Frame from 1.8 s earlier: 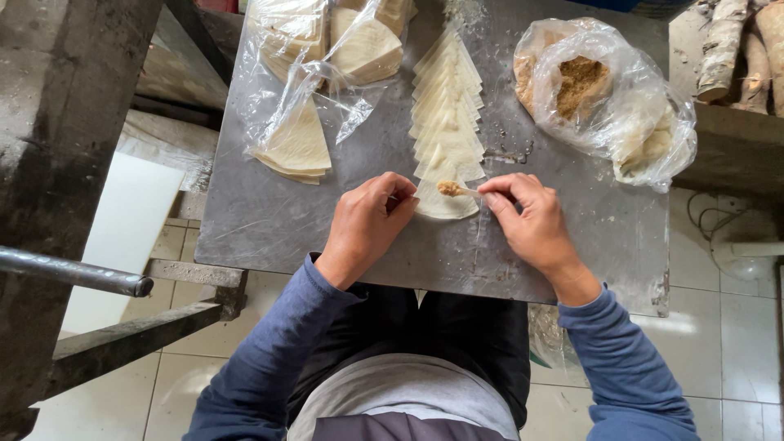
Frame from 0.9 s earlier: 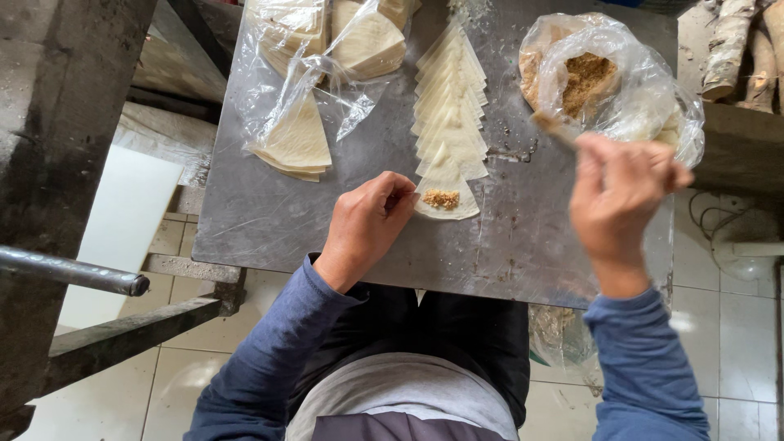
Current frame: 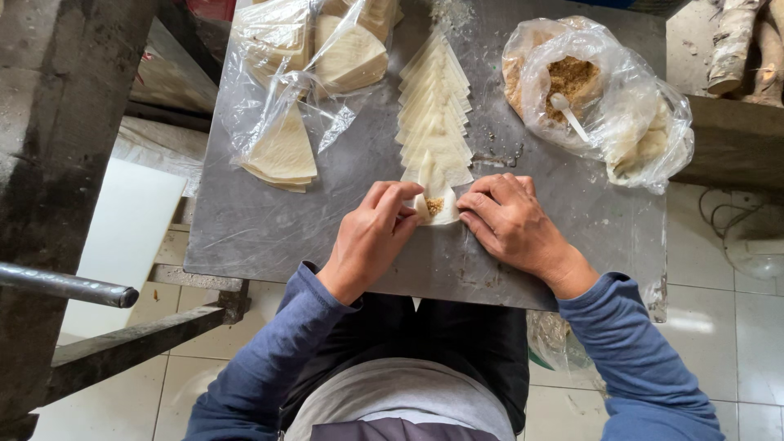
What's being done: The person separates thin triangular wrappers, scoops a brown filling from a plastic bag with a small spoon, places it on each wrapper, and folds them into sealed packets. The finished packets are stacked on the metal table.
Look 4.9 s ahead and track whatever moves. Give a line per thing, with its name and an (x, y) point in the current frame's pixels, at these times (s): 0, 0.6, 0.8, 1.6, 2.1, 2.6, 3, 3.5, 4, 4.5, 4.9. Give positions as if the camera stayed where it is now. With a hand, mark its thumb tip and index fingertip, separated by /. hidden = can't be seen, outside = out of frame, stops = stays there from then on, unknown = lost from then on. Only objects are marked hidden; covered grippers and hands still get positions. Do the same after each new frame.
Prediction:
left hand: (415, 217)/(417, 192) (419, 219)/(422, 204) (413, 220)/(430, 204) (411, 217)/(423, 197) (413, 217)/(416, 201) (419, 230)/(420, 209) (416, 221)/(420, 206) (414, 208)/(418, 199) (413, 206)/(415, 199) (417, 202)/(412, 189) (417, 199)/(411, 190)
right hand: (462, 219)/(460, 204) (460, 218)/(454, 206) (460, 215)/(454, 205) (447, 210)/(441, 198) (434, 213)/(429, 201) (438, 219)/(428, 205) (434, 217)/(427, 202) (441, 207)/(435, 197) (433, 216)/(432, 205) (431, 209)/(433, 200) (431, 206)/(431, 195)

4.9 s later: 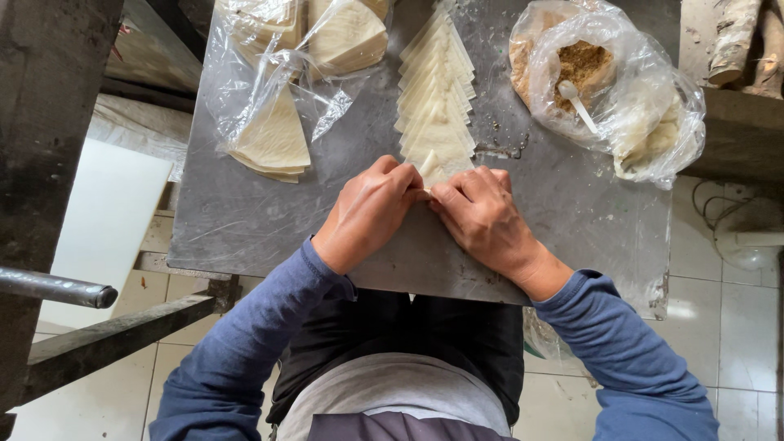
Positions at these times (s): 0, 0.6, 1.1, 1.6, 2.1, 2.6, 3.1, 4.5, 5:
thin triangular pastry wrapper: (428, 186) (426, 183) (427, 185) (425, 178) (430, 177) (482, 197) hidden hidden hidden
thin triangular pastry wrapper: (441, 153) (441, 153) (441, 153) (441, 153) (441, 153) (441, 153) (441, 153) (432, 169) (428, 178)
left hand: (419, 194)/(413, 185) (413, 184)/(410, 176) (421, 196)/(407, 189) (406, 189)/(405, 176) (398, 176)/(400, 161) (405, 173)/(395, 166) (406, 170)/(392, 161) (398, 174)/(393, 163) (404, 181)/(388, 162)
right hand: (434, 202)/(434, 190) (434, 194)/(437, 184) (434, 198)/(436, 187) (415, 209)/(438, 148) (432, 210)/(433, 159) (496, 212)/(499, 203) (610, 310)/(615, 313) (584, 120)/(594, 108) (589, 103)/(595, 98)

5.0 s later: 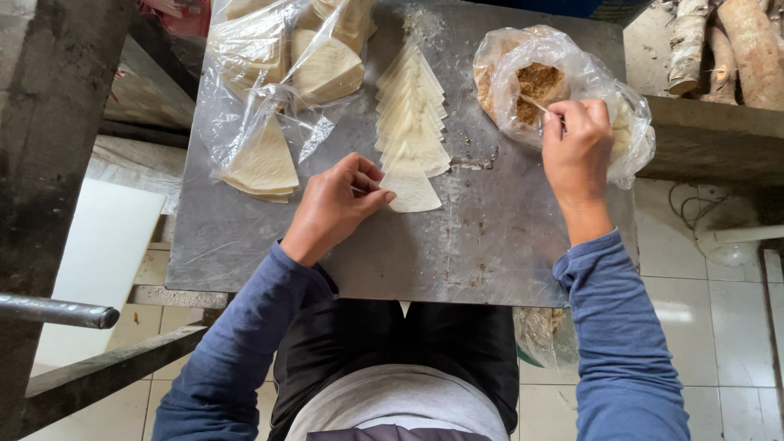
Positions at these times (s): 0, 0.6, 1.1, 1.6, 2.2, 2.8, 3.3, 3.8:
small white plastic spoon: (538, 105) (549, 106) (538, 109) (557, 113) (422, 193) (503, 152) (537, 126) (537, 126)
left hand: (388, 194)/(373, 178) (385, 192)/(373, 180) (387, 197)/(377, 186) (383, 200)/(374, 188) (380, 199)/(372, 188) (379, 193)/(372, 184) (385, 199)/(380, 189) (389, 207)/(384, 192)
right hand: (550, 116)/(555, 110) (566, 121)/(566, 117) (547, 117)/(547, 116) (575, 126)/(572, 117) (448, 201)/(441, 193) (540, 168)/(533, 168) (491, 172)/(491, 152) (431, 216)/(423, 206)

